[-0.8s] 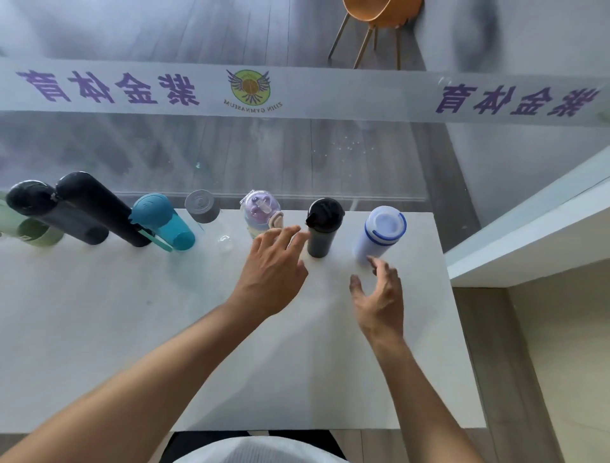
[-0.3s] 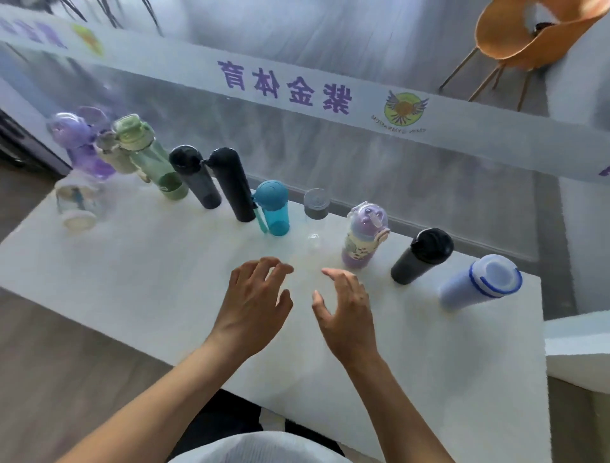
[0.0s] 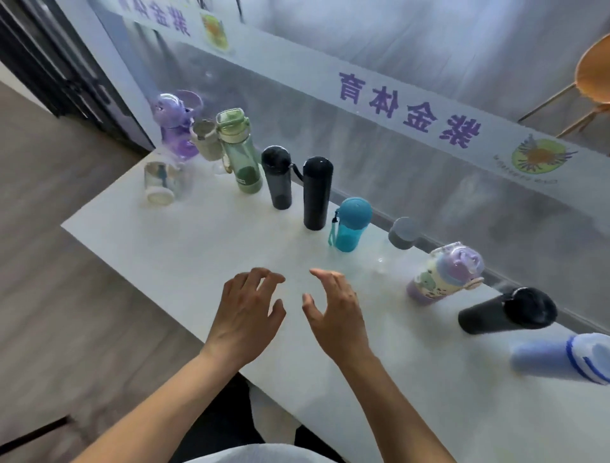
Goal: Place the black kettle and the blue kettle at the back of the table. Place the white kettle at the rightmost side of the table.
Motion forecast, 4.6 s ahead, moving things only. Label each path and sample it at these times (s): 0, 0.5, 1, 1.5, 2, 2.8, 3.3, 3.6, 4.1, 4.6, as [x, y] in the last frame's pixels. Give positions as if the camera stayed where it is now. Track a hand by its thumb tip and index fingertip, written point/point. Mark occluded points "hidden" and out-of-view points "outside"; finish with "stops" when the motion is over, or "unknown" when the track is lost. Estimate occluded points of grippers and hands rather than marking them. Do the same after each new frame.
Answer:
clear bottle with white lid: [161, 181] [161, 181] [158, 178] [170, 181] [228, 216] [395, 383] [492, 433] [552, 443] outside outside
left hand: [275, 302]/[279, 281] [135, 231]/[142, 222] [99, 217]/[106, 213] [104, 216]/[111, 211] [165, 218]/[169, 206] [328, 353]/[339, 338] [450, 403]/[460, 387] [502, 423]/[508, 406] outside/[542, 458] [546, 453]/[549, 433]
right hand: [302, 295]/[312, 270] [177, 226]/[183, 208] [135, 164]/[167, 150] [144, 166]/[169, 158] [199, 218]/[230, 188] [373, 390]/[428, 378] [476, 437]/[542, 438] [543, 453]/outside outside outside

